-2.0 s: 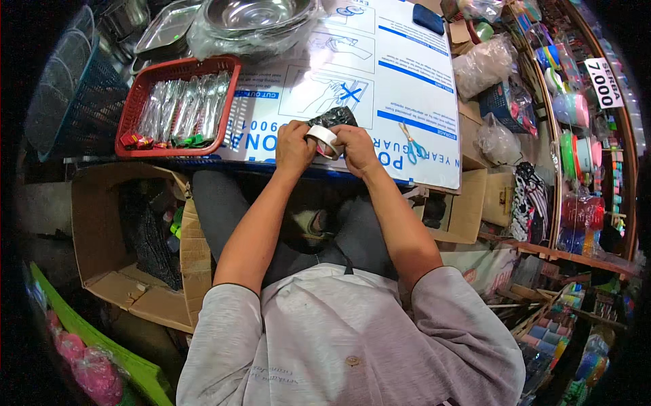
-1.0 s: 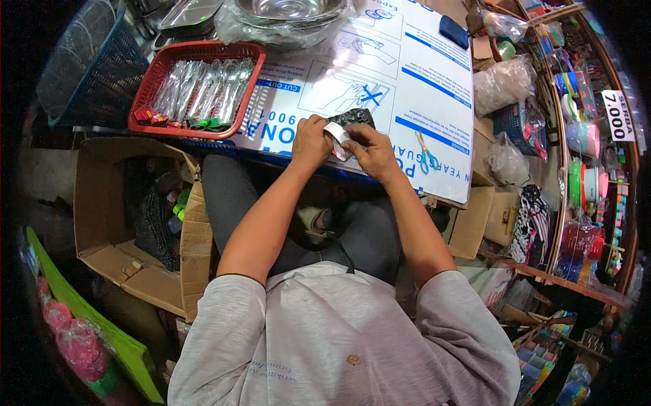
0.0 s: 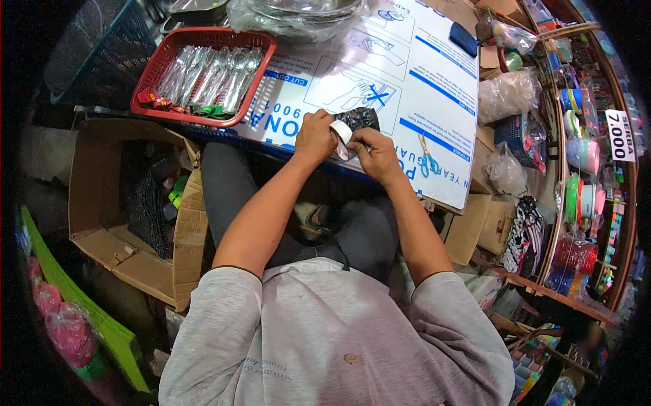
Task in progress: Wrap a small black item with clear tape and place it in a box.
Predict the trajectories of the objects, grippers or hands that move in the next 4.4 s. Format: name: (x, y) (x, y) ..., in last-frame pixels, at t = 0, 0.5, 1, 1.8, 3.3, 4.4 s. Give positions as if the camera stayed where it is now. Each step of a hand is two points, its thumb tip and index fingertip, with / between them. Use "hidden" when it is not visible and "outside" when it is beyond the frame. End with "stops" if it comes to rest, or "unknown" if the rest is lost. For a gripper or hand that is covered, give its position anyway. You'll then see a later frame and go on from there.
roll of clear tape: (342, 139) (343, 138) (345, 136) (349, 137) (400, 185) (385, 205)
left hand: (330, 129)/(331, 123) (331, 128)/(332, 123) (332, 127)/(333, 121) (335, 130)/(332, 124) (405, 167)/(409, 159) (399, 154)/(399, 169)
right hand: (350, 144)/(353, 140) (353, 142)/(355, 137) (354, 140)/(355, 135) (370, 134)/(362, 124) (410, 200)/(405, 174) (396, 212)/(404, 206)

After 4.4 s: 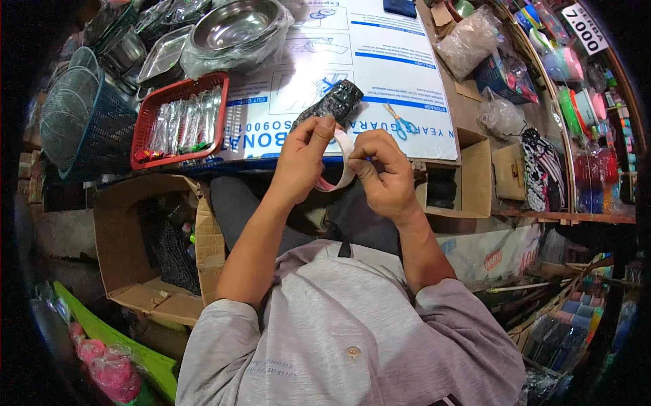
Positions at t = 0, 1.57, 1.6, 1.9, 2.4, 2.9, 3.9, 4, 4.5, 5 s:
roll of clear tape: (337, 162) (342, 173) (343, 172) (342, 176) (338, 210) (345, 202) (406, 133) (407, 130) (404, 136) (404, 136)
black plastic-wrapped bundle: (332, 106) (332, 106) (332, 106) (332, 106) (332, 106) (332, 106) (333, 109) (329, 110) (301, 127) (297, 118)
left hand: (329, 114)/(342, 129) (335, 126)/(348, 144) (336, 127)/(349, 145) (335, 128)/(347, 146) (348, 210)/(344, 183) (338, 183)/(336, 181) (318, 138)/(307, 117) (310, 134)/(302, 121) (298, 112)/(290, 116) (299, 139)/(286, 116)
right hand: (348, 165)/(353, 156) (370, 178)/(375, 160) (368, 173)/(371, 148) (354, 176)/(360, 163) (346, 180)/(347, 185) (343, 177)/(352, 147) (389, 136)/(393, 121) (390, 139)/(396, 117) (312, 134)/(304, 104) (305, 138)/(306, 116)

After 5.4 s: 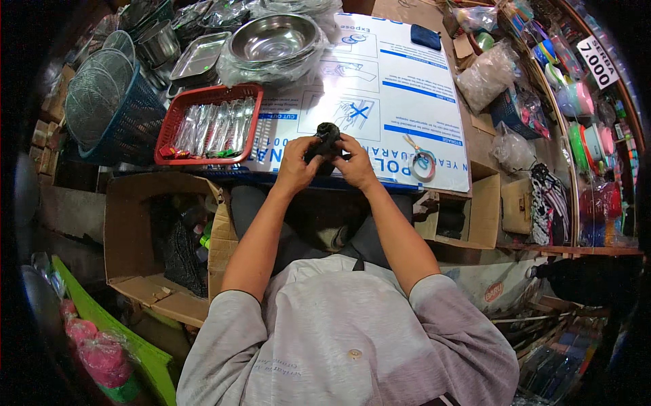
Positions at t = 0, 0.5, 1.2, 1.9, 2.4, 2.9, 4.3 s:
black plastic-wrapped bundle: (325, 144) (328, 148) (323, 161) (322, 157) (328, 150) (326, 152) (317, 153)
left hand: (318, 158)/(316, 139) (318, 163)/(320, 148) (320, 172)/(310, 153) (317, 173)/(311, 154) (321, 167)/(310, 150) (321, 169)/(312, 149) (308, 154)/(306, 156)
right hand: (331, 160)/(332, 142) (328, 156)/(334, 139) (339, 160)/(346, 149) (328, 156)/(334, 154) (364, 122)/(368, 118) (335, 153)/(343, 149) (324, 154)/(329, 157)

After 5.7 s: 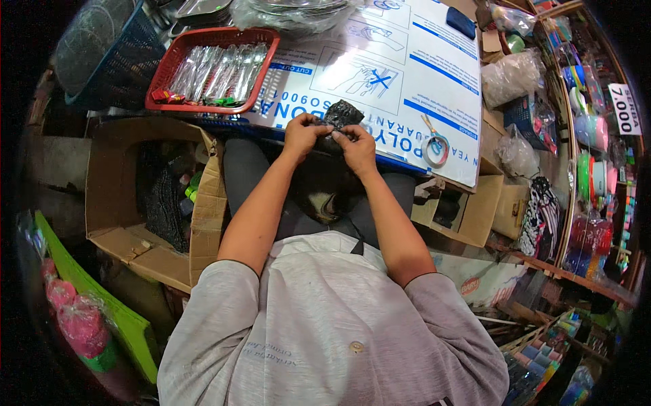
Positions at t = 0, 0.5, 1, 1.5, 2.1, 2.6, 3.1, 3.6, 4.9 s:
roll of clear tape: (436, 151) (436, 151) (436, 151) (436, 151) (442, 146) (342, 92) (335, 92) (337, 94) (362, 144)
black plastic-wrapped bundle: (340, 122) (344, 117) (350, 112) (351, 111) (353, 115) (354, 119) (352, 117) stops
left hand: (330, 126)/(321, 123) (335, 136)/(326, 111) (337, 118)/(330, 116) (347, 136)/(342, 122) (347, 129)/(341, 114) (353, 130)/(344, 115) (357, 132)/(347, 117) (356, 132)/(347, 118) (351, 129)/(336, 112)
right hand: (334, 135)/(341, 131) (340, 128)/(343, 124) (347, 122)/(353, 120) (345, 123)/(356, 127) (431, 156)/(435, 153) (343, 70)/(345, 78) (327, 78)/(330, 80) (330, 83)/(331, 83) (357, 127)/(356, 122)

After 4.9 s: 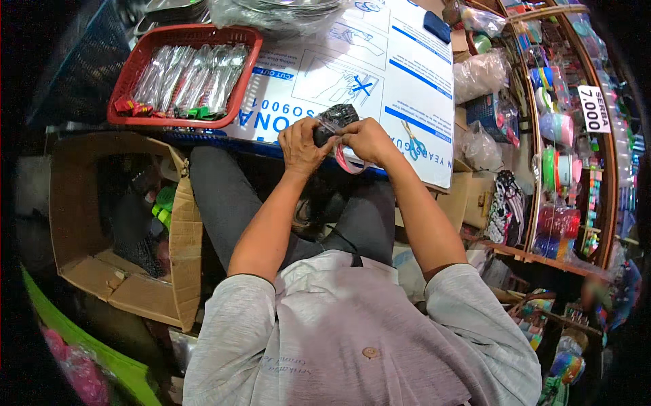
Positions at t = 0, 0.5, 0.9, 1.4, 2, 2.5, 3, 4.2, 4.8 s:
roll of clear tape: (350, 157) (342, 163) (347, 150) (354, 133) (361, 115) (379, 106) (387, 103) (370, 108) (374, 111)
black plastic-wrapped bundle: (335, 123) (335, 129) (332, 125) (330, 119) (323, 118) (337, 124) (345, 118) (348, 144) (348, 144)
left hand: (332, 138)/(318, 121) (318, 156)/(316, 125) (317, 150)/(311, 122) (322, 143)/(306, 117) (333, 145)/(302, 136) (327, 143)/(335, 136) (301, 130)/(319, 129) (373, 129)/(367, 95) (379, 133)/(366, 98)
right hand: (342, 137)/(339, 132) (333, 151)/(328, 144) (341, 156)/(341, 152) (337, 150)/(335, 142) (333, 119)/(348, 125) (355, 124)/(358, 110) (362, 119)/(363, 110) (376, 138)/(386, 125) (400, 142)/(406, 135)

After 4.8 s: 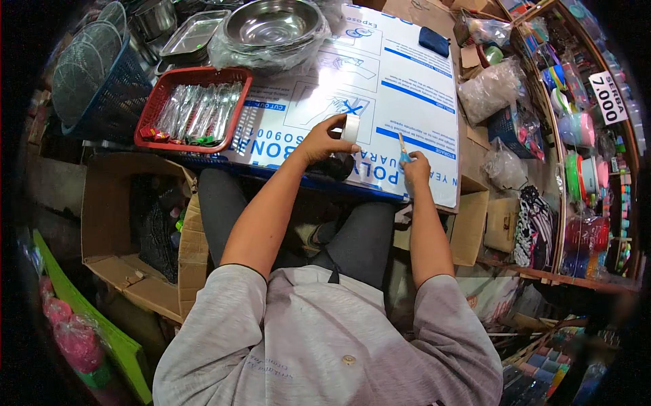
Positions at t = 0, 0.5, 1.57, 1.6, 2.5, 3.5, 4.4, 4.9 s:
roll of clear tape: (350, 130) (347, 129) (335, 117) (336, 116) (311, 112) (287, 142) (287, 142) hidden
black plastic-wrapped bundle: (334, 165) (334, 165) (334, 165) (334, 165) (346, 143) (340, 138) (450, 238) (399, 231)
blue-handled scissors: (404, 152) (400, 162) (384, 163) (392, 158) (400, 163) stops
left hand: (357, 150)/(350, 119) (355, 146)/(348, 117) (349, 136)/(342, 108) (348, 135)/(342, 107) (328, 129)/(310, 99) (329, 143)/(309, 136) (440, 231)/(448, 226) (426, 230)/(431, 225)
right hand: (401, 162)/(409, 155) (403, 176)/(403, 169) (392, 172)/(388, 157) (397, 169)/(396, 155) (377, 131)/(366, 137) (335, 143)/(349, 143) (441, 241)/(441, 239) (407, 226)/(409, 231)

